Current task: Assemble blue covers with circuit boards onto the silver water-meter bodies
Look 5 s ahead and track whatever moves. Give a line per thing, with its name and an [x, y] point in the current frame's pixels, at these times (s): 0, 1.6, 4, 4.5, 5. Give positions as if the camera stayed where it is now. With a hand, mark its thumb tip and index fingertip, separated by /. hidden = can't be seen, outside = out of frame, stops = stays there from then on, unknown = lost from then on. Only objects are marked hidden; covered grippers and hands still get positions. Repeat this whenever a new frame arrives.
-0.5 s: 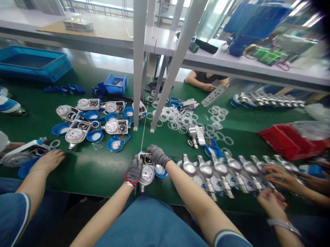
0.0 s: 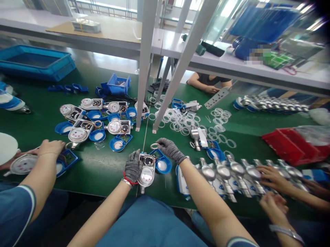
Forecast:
silver water-meter body: [147, 172] [149, 174] hidden hidden [141, 180]
blue cover with circuit board: [161, 163] [161, 163] hidden [126, 174] [126, 176]
left hand: [141, 160]/[141, 153] [149, 161]/[145, 154] unknown
right hand: [158, 146]/[156, 144] [153, 155]/[152, 156] unknown

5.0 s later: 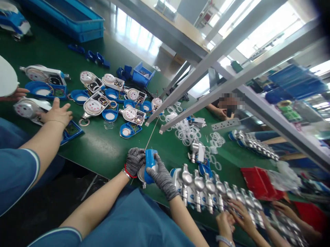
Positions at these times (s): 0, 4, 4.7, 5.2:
silver water-meter body: [144, 172] [154, 152] [164, 170] [174, 173]
blue cover with circuit board: [151, 165] [157, 163] [155, 179] [162, 178]
silver water-meter body: [33, 110] [33, 110] [33, 110] [90, 128]
left hand: [147, 158]/[147, 156] [156, 178]/[161, 162] [169, 178]/[167, 173] [119, 135]/[121, 131]
right hand: [150, 169]/[155, 156] [167, 160]/[155, 164] [173, 175]/[171, 171] [135, 177]/[132, 168]

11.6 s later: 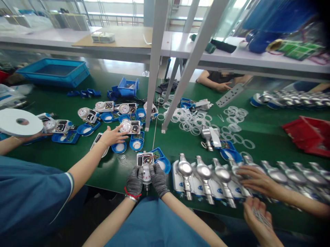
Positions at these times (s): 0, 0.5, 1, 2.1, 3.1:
silver water-meter body: [146, 168] [149, 170] [147, 172] [146, 173] [143, 175]
blue cover with circuit board: [161, 161] [162, 162] [158, 157] [151, 163] [147, 165]
left hand: [116, 141]/[126, 141] [132, 134]/[136, 132] [132, 138]/[138, 137] [144, 161]/[145, 154] [138, 164]/[139, 162]
right hand: [151, 166]/[151, 169] [162, 156]/[164, 153] [161, 152]/[160, 151] [149, 163]/[149, 150] [145, 168]/[148, 152]

